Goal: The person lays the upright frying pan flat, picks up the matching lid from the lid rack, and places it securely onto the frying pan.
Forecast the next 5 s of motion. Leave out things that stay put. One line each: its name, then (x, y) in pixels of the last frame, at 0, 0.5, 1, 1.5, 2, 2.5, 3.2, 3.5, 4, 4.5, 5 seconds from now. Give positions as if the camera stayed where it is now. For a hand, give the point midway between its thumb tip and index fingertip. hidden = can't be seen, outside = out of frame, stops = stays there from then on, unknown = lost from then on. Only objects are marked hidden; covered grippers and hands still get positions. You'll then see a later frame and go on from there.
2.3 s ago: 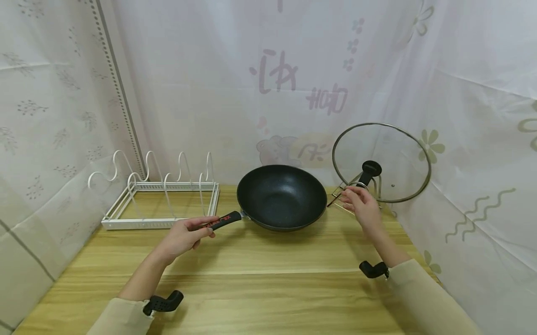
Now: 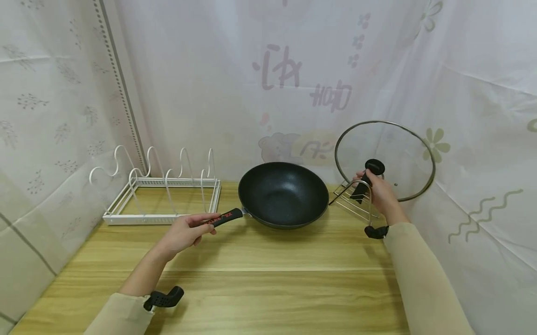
glass lid with black handle: (384, 161) (384, 161) (384, 161) (386, 162) (388, 161) (393, 157) (404, 146) (410, 141) (419, 131) (417, 129) (401, 130)
right hand: (356, 172) (356, 170) (356, 171) (356, 171) (357, 171) (362, 166) (371, 157) (376, 155) (383, 146) (383, 143) (375, 143)

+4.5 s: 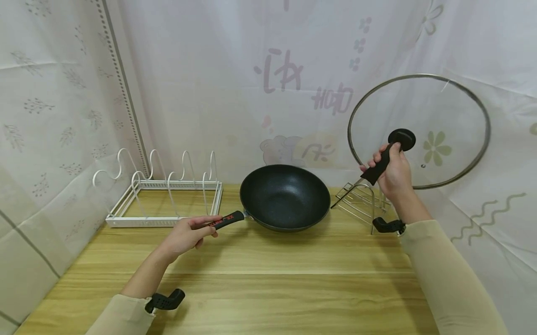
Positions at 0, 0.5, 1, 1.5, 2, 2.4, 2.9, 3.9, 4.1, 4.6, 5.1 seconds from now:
glass lid with black handle: (418, 132) (402, 133) (378, 139) (361, 146) (348, 154) (345, 159) (342, 160) (328, 167) (324, 171) (315, 177) (308, 180)
right hand: (384, 146) (376, 146) (362, 148) (350, 154) (339, 160) (335, 162) (334, 162) (322, 166) (319, 168) (309, 172) (303, 174)

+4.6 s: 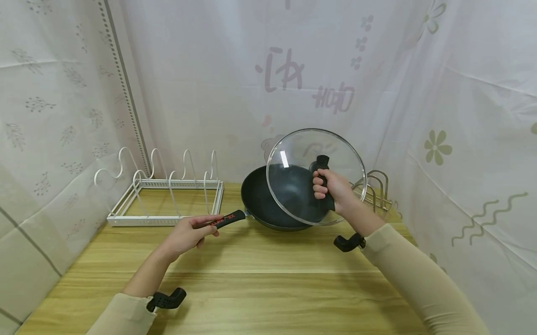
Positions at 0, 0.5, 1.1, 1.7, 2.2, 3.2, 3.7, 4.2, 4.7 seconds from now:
glass lid with black handle: (316, 177) (309, 180) (303, 183) (297, 186) (293, 188) (289, 191) stops
right hand: (311, 171) (305, 173) (297, 174) (290, 172) (285, 173) (280, 175) stops

